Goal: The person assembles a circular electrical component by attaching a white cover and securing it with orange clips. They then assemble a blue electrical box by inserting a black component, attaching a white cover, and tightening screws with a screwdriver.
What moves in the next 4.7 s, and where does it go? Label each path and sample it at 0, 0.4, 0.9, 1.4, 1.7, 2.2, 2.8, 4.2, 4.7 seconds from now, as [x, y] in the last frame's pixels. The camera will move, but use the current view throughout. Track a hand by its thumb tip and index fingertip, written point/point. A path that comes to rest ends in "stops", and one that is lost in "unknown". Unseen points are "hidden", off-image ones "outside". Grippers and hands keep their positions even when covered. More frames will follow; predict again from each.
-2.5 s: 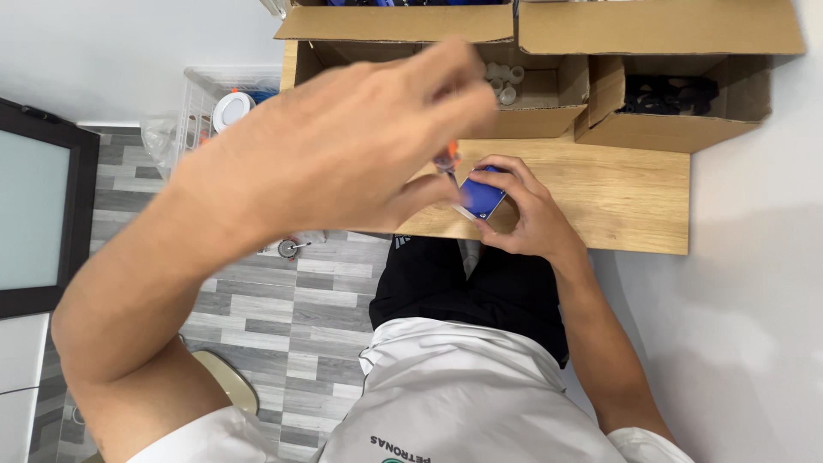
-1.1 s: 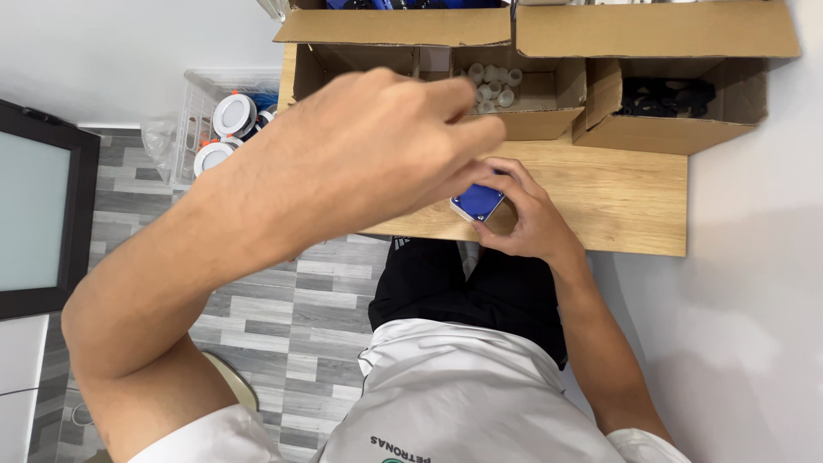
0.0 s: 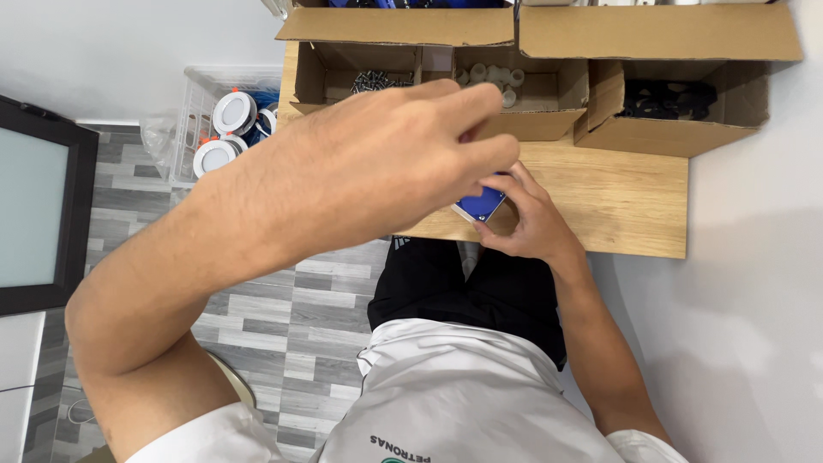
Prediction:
left hand: [420, 150]/[454, 170] [437, 161]/[462, 196] [460, 144]/[445, 150] [428, 167]/[468, 188] [507, 178]/[444, 129] [429, 163]/[457, 171] [494, 169]/[455, 133] [453, 176]/[484, 182] [465, 176]/[495, 149]

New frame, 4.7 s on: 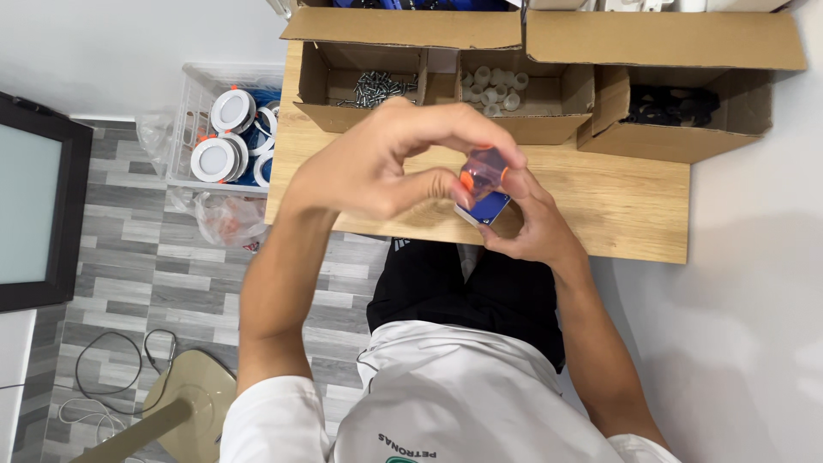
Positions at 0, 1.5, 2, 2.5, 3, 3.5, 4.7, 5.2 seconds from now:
orange-handled screwdriver: [480, 177] [453, 170] [463, 171] [469, 201] [424, 163] [432, 173] stops
blue and white electrical box: [486, 207] [487, 208] [488, 205] [488, 207] [487, 209] [506, 222] [499, 234] [501, 234]
left hand: [478, 182]/[510, 155] [479, 191]/[430, 117] [483, 191]/[484, 163] [459, 190]/[465, 183] [409, 164]/[416, 159] [428, 176]/[434, 168] [491, 270]/[483, 191] [493, 274]/[490, 209]
right hand: [480, 226]/[483, 172] [481, 229]/[479, 188] [477, 228]/[481, 188] [476, 233]/[480, 186] [473, 233]/[487, 179] [500, 246]/[526, 202] [501, 266]/[516, 210] [506, 260]/[520, 202]

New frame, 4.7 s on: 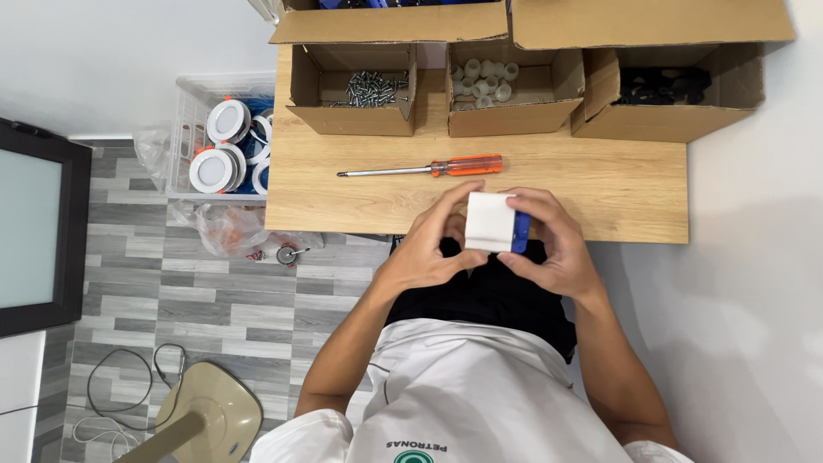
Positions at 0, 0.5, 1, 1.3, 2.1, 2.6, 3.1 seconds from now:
blue and white electrical box: [496, 223] [498, 222] [496, 223] [496, 222] [490, 228] [483, 236] [483, 227]
left hand: [490, 258]/[477, 180] [493, 262]/[485, 197] [489, 253]/[491, 207] [490, 261]/[475, 182] [496, 264]/[479, 200] [482, 253]/[477, 195] [479, 263]/[470, 206]
right hand: [500, 255]/[512, 197] [505, 248]/[515, 190] [516, 232]/[512, 186] [499, 244]/[515, 189] [503, 260]/[508, 187] [482, 260]/[495, 206] [489, 242]/[496, 191]

